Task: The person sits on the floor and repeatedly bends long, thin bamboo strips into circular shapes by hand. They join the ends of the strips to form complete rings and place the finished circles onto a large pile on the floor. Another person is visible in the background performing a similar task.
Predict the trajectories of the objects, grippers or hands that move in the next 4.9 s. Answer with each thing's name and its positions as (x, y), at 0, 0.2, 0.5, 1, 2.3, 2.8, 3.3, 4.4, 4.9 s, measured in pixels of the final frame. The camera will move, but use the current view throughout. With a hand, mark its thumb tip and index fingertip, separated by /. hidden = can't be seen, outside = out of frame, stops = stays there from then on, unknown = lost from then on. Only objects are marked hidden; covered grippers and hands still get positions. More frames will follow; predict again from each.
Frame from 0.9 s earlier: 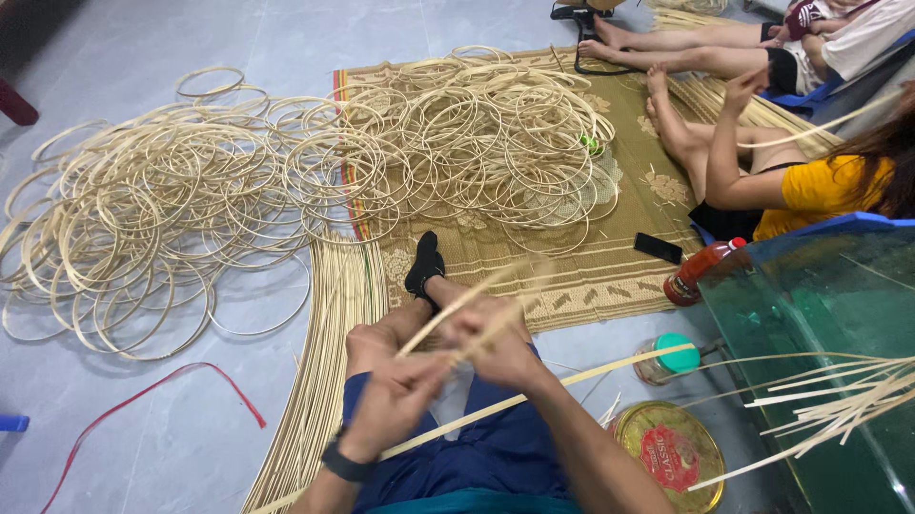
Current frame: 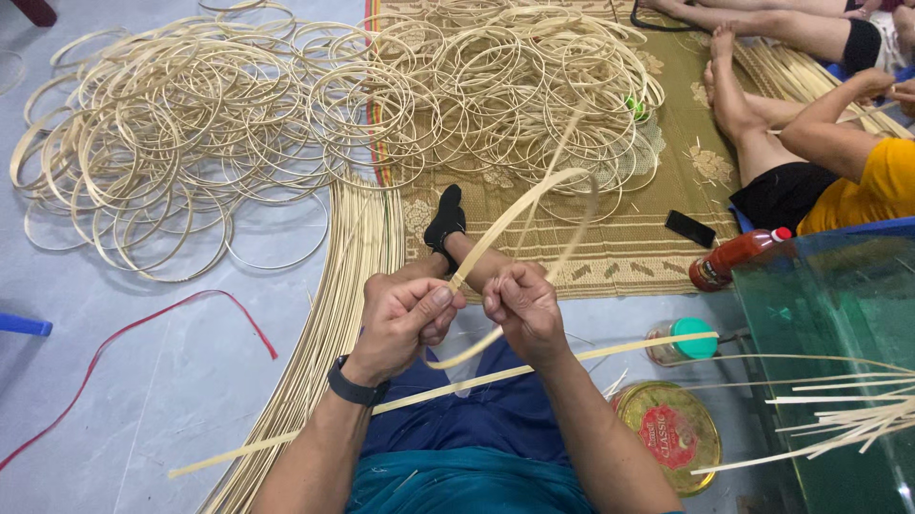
bamboo strip ring: (512, 264) (504, 262) (463, 259) (442, 266) (480, 269) (446, 226) (460, 224) (484, 262) (458, 236)
thin bamboo binding strip: (548, 178) (525, 190) (513, 177) (492, 151) hidden hidden (469, 254) hidden hidden
left hand: (441, 290)/(460, 304) (443, 286)/(457, 292) (473, 313)/(480, 301) (474, 326)/(485, 311) (456, 325)/(468, 311) (442, 311)/(454, 315) (440, 317)/(451, 301) (444, 315)/(450, 308) unknown
right hand: (511, 284)/(503, 289) (516, 298)/(505, 303) (493, 241)/(483, 249) (487, 215)/(479, 223) (463, 308)/(459, 296) (486, 321)/(482, 325) (479, 301)/(488, 284) (566, 304)/(561, 290) (867, 256)/(897, 236)

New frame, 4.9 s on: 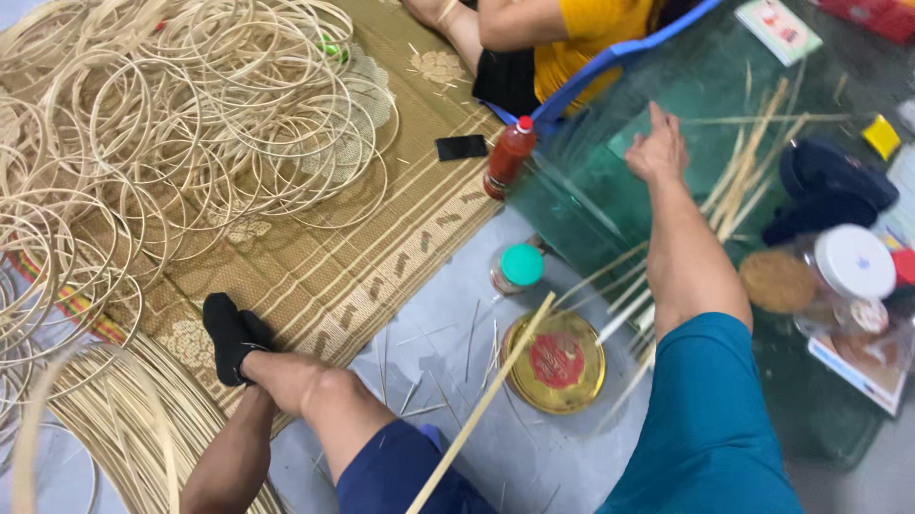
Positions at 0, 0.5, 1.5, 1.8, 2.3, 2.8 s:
bamboo strip ring: (239, 439) (170, 447) (265, 487) outside outside outside
thin bamboo binding strip: (751, 119) (675, 226) outside outside outside outside
right hand: (639, 140)/(651, 109) (587, 140)/(587, 137) outside outside outside (495, 374)/(494, 367)

